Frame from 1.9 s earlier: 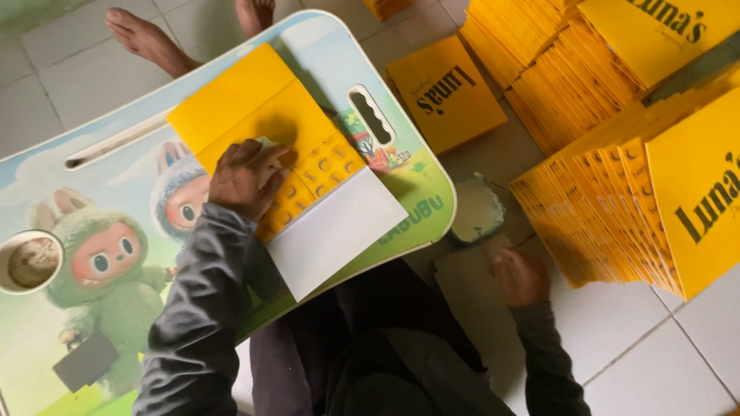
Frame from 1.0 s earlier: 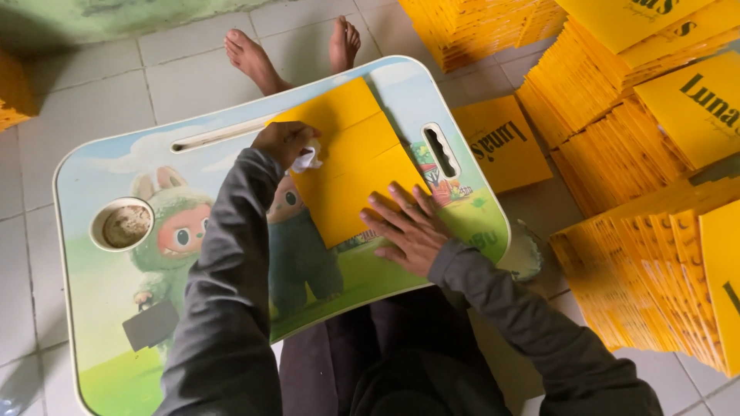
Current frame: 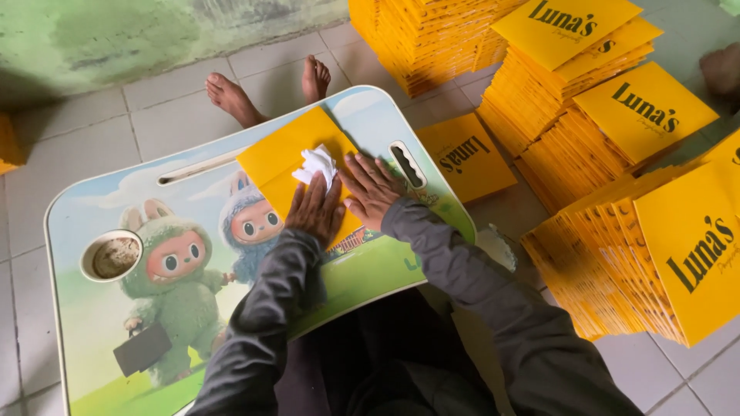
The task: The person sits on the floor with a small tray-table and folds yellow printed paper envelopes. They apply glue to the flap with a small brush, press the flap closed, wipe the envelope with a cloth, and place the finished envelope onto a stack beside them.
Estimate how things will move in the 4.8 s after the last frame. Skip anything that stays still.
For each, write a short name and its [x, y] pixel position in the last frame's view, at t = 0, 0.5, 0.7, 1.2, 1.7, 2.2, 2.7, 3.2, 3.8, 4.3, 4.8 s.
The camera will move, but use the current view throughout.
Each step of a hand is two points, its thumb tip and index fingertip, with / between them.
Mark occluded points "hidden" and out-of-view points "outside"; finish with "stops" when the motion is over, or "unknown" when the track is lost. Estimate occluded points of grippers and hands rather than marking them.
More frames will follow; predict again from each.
yellow Luna's paper envelope: [310, 181] [308, 184] [309, 183] [316, 183] [321, 179] [321, 176] [324, 172] [317, 174] [326, 177] [337, 197] [328, 218]
crumpled white cloth: [316, 166] [310, 165] [313, 166] [307, 172] [294, 171] [296, 167] [268, 153] [266, 151] [244, 178] [237, 163] [365, 225]
left hand: [342, 207]/[340, 179] [342, 204]/[334, 175] [346, 208]/[337, 177] [349, 210]/[333, 180] [345, 204]/[322, 176] [345, 199]/[321, 173] [321, 177]/[301, 151] [319, 173]/[295, 155] [274, 184]/[247, 181] [265, 199]/[250, 178] [348, 291]/[330, 254]
right hand: [346, 203]/[338, 174] [346, 198]/[339, 168] [346, 203]/[339, 172] [350, 202]/[344, 168] [347, 199]/[348, 159] [334, 159]/[337, 128] [332, 164]/[326, 141] [328, 162]/[330, 130] [351, 149]/[368, 99] [376, 194]/[391, 145] [372, 250]/[354, 224]

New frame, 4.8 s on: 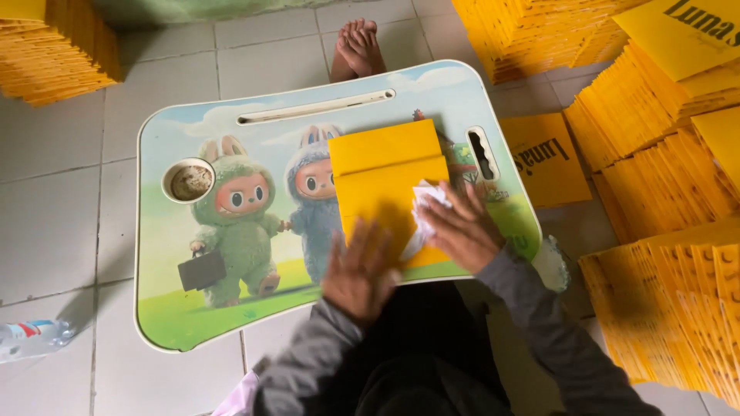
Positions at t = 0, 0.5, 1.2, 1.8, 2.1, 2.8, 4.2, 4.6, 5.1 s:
yellow Luna's paper envelope: [392, 196] [386, 196] [370, 199] [368, 198] [371, 200] [370, 196] [434, 139] [596, 93] [532, 154]
crumpled white cloth: [425, 211] [334, 235] [373, 228] [400, 218] [385, 224] [421, 201] [510, 245] [630, 164] [600, 224]
left hand: [399, 271]/[390, 231] [412, 301]/[397, 264] [410, 307]/[399, 261] [407, 310]/[404, 256] [403, 305]/[403, 258] [408, 298]/[406, 254] [405, 212]/[389, 200] [515, 142]/[503, 116] [543, 144]/[522, 123]
right hand: [426, 238]/[415, 208] [353, 264]/[332, 235] [387, 253]/[368, 231] [408, 241]/[394, 216] [397, 235]/[382, 224] [414, 233]/[419, 196] [511, 243]/[508, 218] [612, 156]/[636, 133] [572, 170]/[578, 172]

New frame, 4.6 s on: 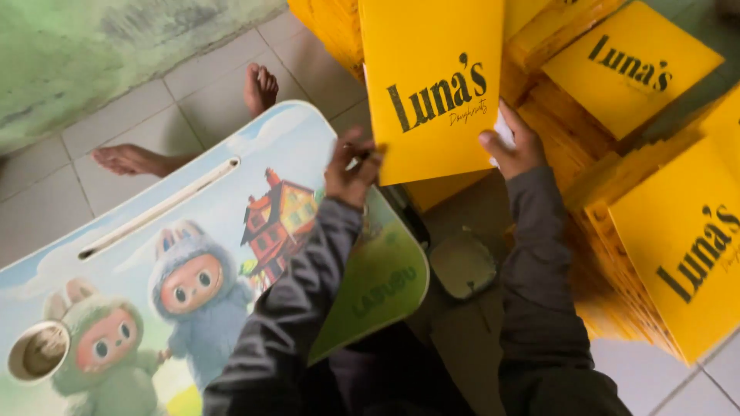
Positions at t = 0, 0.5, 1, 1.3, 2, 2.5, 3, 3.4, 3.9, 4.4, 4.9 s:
yellow Luna's paper envelope: [435, 81] [427, 143] stops
yellow Luna's paper envelope: [688, 248] [688, 248] [688, 248] [688, 248] [688, 248] [688, 248] [661, 234] [666, 244] [603, 211] [257, 276] [267, 282]
crumpled white cloth: [503, 134] [495, 204] [488, 274] [504, 305] [476, 263] [514, 279] stops
left hand: [380, 154]/[358, 132] [425, 135]/[401, 119] [443, 271]/[452, 243] [487, 304]/[491, 285] [478, 251]/[490, 240] [531, 239]/[533, 226] [556, 236]/[528, 221] [558, 221]/[555, 205] [381, 224]/[396, 182] [247, 291]/[241, 257] [244, 269]/[257, 243]
right hand: [481, 134]/[498, 101] [477, 139]/[484, 138] [470, 277]/[500, 246] [502, 322]/[505, 298] [472, 263]/[479, 257] [574, 280]/[622, 254] [593, 283]/[609, 270] [651, 297]/[695, 304] [609, 318]/[669, 298] [369, 261]/[361, 218] [386, 318]/[381, 318]

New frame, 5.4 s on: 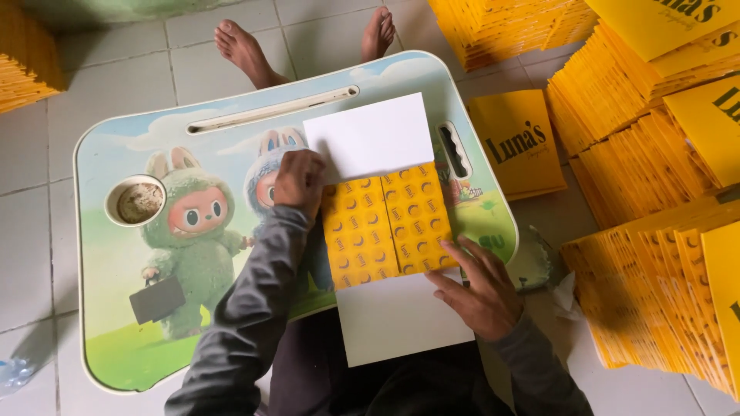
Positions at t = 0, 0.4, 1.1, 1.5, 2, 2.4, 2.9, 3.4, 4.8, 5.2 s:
yellow Luna's paper envelope: [387, 225] [377, 220] [386, 219] [382, 224] [383, 221] [394, 205] [390, 205] [380, 218] [369, 228] [367, 225]
grey cardboard sheet: [548, 332] [548, 332] [548, 332] [548, 332] [548, 332] [548, 332] [546, 339] hidden [360, 224] [359, 222]
left hand: [321, 166]/[320, 167] [293, 143]/[301, 176] [302, 205]/[309, 185] [348, 217]/[340, 184] [401, 218]/[397, 182] [402, 218]/[403, 187] [399, 217]/[398, 183] [347, 189]/[361, 175] [365, 231]/[353, 204] [364, 228]/[352, 201]
right hand: [434, 289]/[427, 273] [437, 286]/[472, 223] [437, 284]/[453, 222] [435, 283]/[451, 225] [449, 281]/[458, 239] [524, 328]/[555, 310] [584, 367]/[605, 355] unknown

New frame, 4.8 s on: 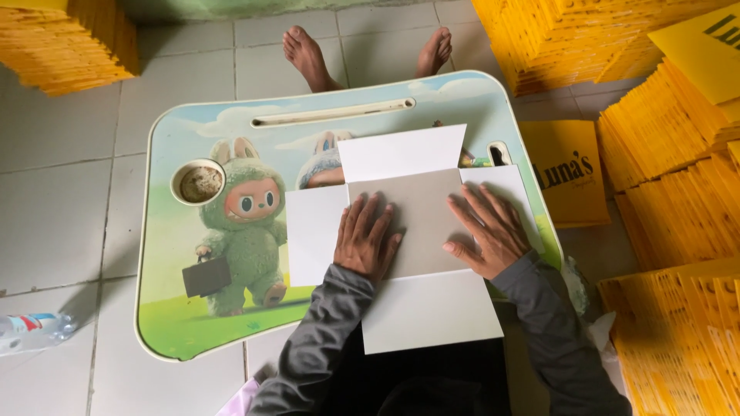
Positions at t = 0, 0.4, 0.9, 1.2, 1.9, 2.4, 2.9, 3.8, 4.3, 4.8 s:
yellow Luna's paper envelope: [410, 231] [409, 228] [411, 224] [412, 224] [409, 224] [408, 225] [401, 219] [408, 212] [405, 216] [402, 216]
small glue brush: hidden hidden hidden hidden hidden hidden hidden [572, 320] [550, 286] [553, 286]
grey cardboard sheet: [410, 224] [409, 222] [424, 215] [431, 215] [416, 216] [423, 218] [436, 208] [474, 211] [469, 212] [462, 212]
left hand: [401, 235]/[393, 207] [400, 231]/[391, 204] [415, 240]/[393, 204] [417, 240]/[394, 205] [413, 240]/[400, 201] [413, 240]/[433, 205] [444, 243]/[445, 208] [455, 236]/[480, 209] stops
right hand: [445, 248]/[447, 200] [447, 247]/[449, 200] [465, 230]/[452, 204] [466, 228]/[453, 202] [462, 229]/[448, 201] [463, 229]/[450, 201] [541, 274]/[527, 254] [564, 328]/[566, 324] [560, 292]/[556, 288] [568, 294]/[562, 288]

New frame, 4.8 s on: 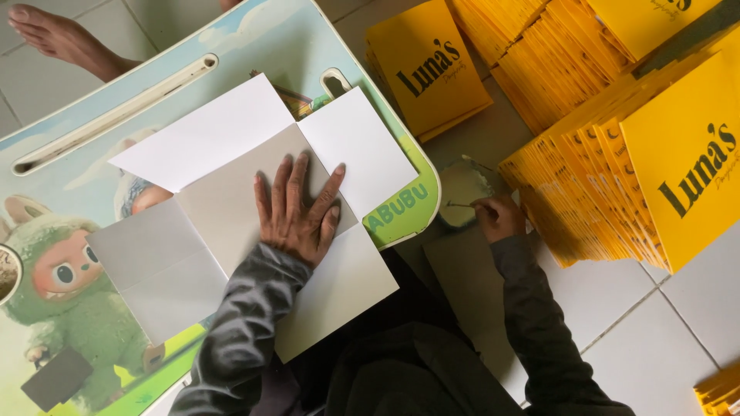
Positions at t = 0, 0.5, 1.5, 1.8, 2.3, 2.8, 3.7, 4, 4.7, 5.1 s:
small glue brush: [465, 206] [500, 192] [395, 208] [389, 211] [393, 206] [411, 175] [389, 128] [405, 154] [374, 111] [413, 169]
right hand: [479, 208]/[474, 204] [516, 206]/[513, 197] [414, 221]/[408, 212] [407, 225]/[399, 215] [413, 221]/[404, 212] [432, 188]/[418, 175] [409, 136]/[396, 129] [426, 162]/[412, 158] [392, 116]/[381, 113] [433, 174]/[418, 170]

